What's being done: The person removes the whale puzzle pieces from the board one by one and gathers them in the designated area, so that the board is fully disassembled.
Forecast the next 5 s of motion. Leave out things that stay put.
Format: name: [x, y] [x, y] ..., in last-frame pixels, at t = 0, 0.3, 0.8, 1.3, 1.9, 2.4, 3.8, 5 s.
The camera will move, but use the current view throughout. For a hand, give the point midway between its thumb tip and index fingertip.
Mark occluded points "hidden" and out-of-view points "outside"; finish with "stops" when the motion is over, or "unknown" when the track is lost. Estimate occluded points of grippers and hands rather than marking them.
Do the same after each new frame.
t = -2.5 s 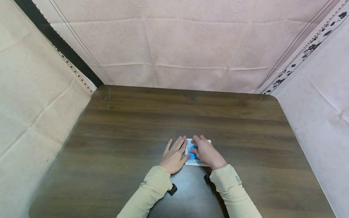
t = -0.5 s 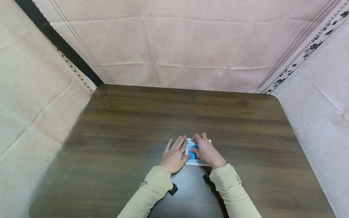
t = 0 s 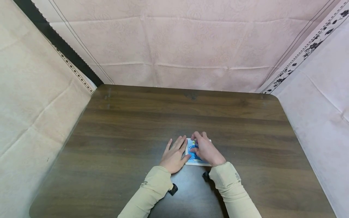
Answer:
light blue corner puzzle piece: [190, 143] [190, 143] [189, 142] [199, 140] [227, 141] stops
right hand: [190, 146] [190, 145] [190, 143] [200, 139] [227, 139] stops

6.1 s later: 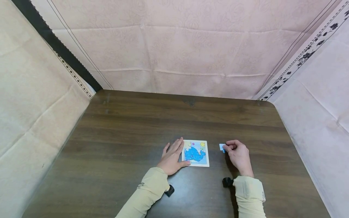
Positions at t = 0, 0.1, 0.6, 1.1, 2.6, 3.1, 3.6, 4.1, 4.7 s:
right hand: [224, 145] [223, 144] [202, 146] [191, 148] stops

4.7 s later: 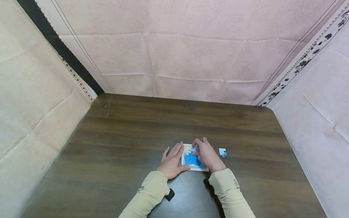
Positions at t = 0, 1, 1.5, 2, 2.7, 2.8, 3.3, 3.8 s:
puzzle piece with pink spot: [195, 148] [199, 147] [236, 152] [234, 152] [233, 151] [233, 151] [233, 152] hidden
right hand: [191, 151] [200, 146] [235, 150] [233, 150] [231, 149] [232, 149] [233, 149] [214, 147]

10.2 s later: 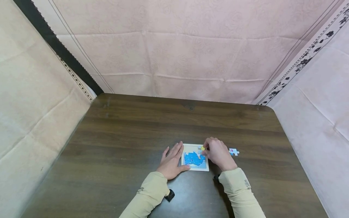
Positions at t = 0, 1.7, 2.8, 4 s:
puzzle piece with yellow sun: [202, 148] [233, 146] [244, 152] [243, 152]
right hand: [202, 152] [234, 144] [245, 151] [245, 149]

